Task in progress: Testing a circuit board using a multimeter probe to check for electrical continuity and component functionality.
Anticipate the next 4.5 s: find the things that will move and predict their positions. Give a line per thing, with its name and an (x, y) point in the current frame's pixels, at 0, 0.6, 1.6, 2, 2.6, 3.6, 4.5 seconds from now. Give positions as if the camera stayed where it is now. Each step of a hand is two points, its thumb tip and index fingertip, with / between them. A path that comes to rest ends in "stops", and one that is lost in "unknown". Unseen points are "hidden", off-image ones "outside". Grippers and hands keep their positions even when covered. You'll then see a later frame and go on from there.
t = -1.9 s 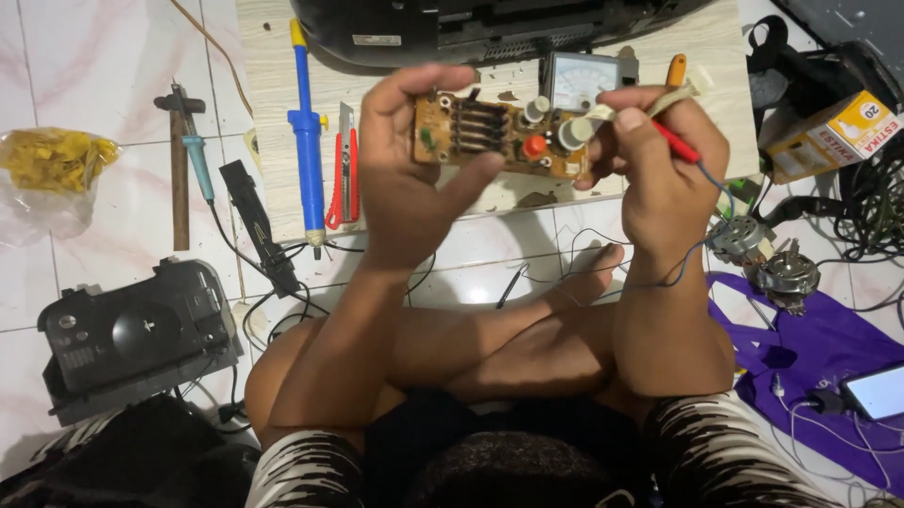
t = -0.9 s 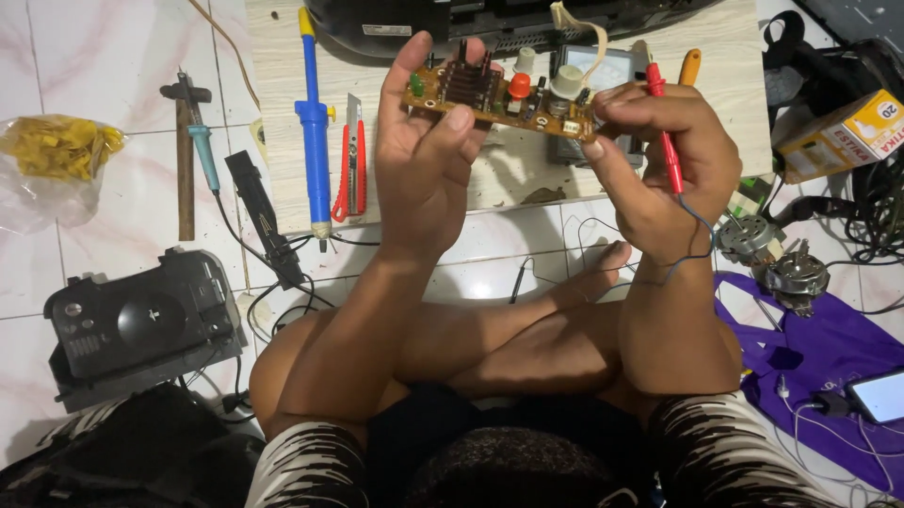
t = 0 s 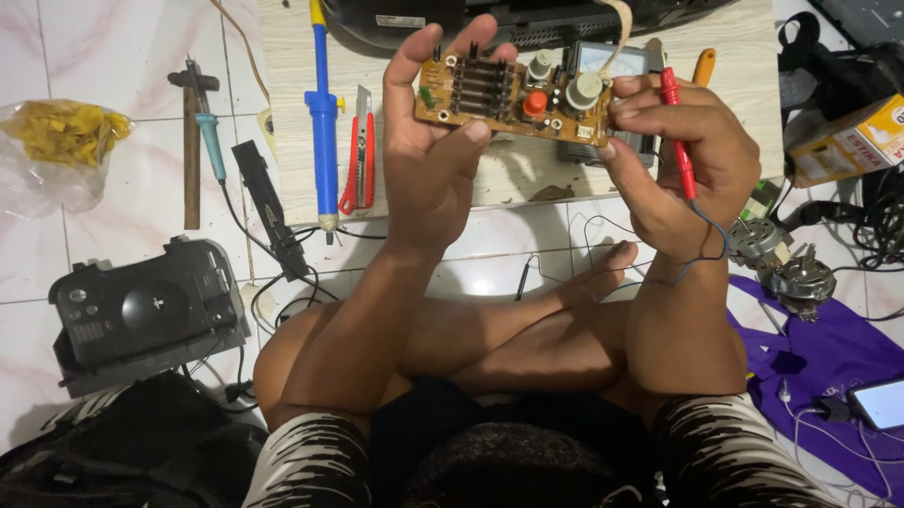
brown and green circuit board: (513, 100) (531, 90) (544, 77) (537, 77) (515, 78) (562, 127) (572, 133)
red multimeter probe: (679, 133) (693, 122) (703, 111) (694, 116) (651, 127) (642, 156) (640, 155)
left hand: (484, 125)/(439, 39) (501, 123)/(455, 43) (513, 120)/(483, 75) (506, 117)/(478, 82) (487, 100)/(472, 56) (534, 138)/(520, 91) (547, 147)/(533, 98)
right hand: (604, 136)/(631, 122) (632, 113)/(647, 105) (641, 103)/(662, 72) (630, 108)/(653, 79) (586, 130)/(610, 112) (611, 131)/(625, 127) (608, 129)/(614, 123)

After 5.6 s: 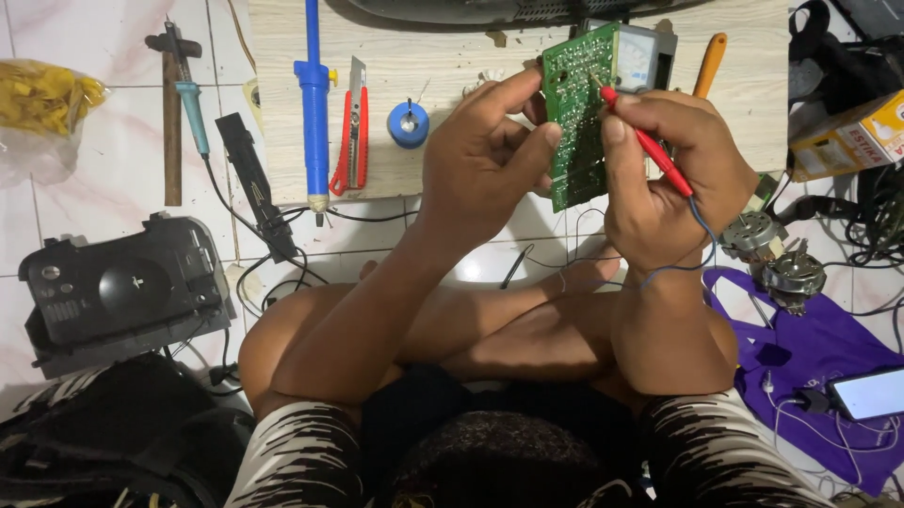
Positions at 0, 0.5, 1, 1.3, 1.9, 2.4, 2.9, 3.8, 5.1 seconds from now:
brown and green circuit board: (581, 116) (580, 116) (543, 81) (547, 84) (549, 91) (539, 84) (528, 77) (522, 82) (514, 84)
red multimeter probe: (648, 143) (649, 142) (654, 119) (658, 116) (663, 119) (667, 161) (706, 106) (707, 100) (704, 128)
left hand: (555, 131)/(543, 79) (553, 126)/(541, 76) (504, 87)/(487, 27) (504, 88)/(491, 36) (501, 92)/(500, 89) (503, 127)/(480, 136) (495, 109)/(484, 55) (539, 118)/(486, 23) (520, 106)/(483, 7)
right hand: (620, 115)/(626, 110) (623, 114)/(629, 111) (601, 126)/(622, 97) (595, 135)/(630, 95) (592, 133)/(634, 95) (595, 135)/(635, 131) (595, 133)/(699, 61) (591, 140)/(699, 61) (589, 158)/(700, 97)

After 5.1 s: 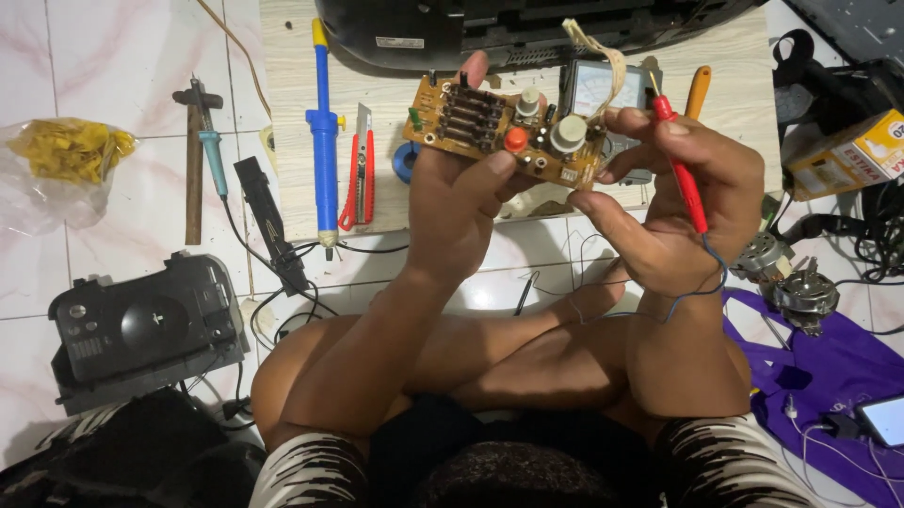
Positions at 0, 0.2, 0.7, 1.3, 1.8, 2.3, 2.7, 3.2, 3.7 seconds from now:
brown and green circuit board: (504, 131) (504, 128) (518, 104) (518, 98) (516, 98) (517, 99) (516, 97) (496, 128) (496, 128)
red multimeter probe: (681, 165) (677, 167) (675, 151) (669, 147) (667, 149) (667, 149) (669, 148) (619, 204) (639, 183)
left hand: (511, 151)/(475, 64) (509, 146)/(476, 65) (514, 142)/(505, 140) (510, 136)/(477, 110) (508, 136)/(480, 106) (508, 137)/(478, 104) (510, 137)/(487, 116) (495, 133)/(464, 69) (501, 142)/(469, 65)
right hand: (578, 194)/(672, 138) (587, 187)/(669, 140) (626, 137)/(661, 120) (622, 135)/(652, 120) (619, 136)/(649, 122) (619, 136)/(646, 122) (619, 137)/(651, 121) (583, 188)/(598, 185) (580, 165)/(629, 157)

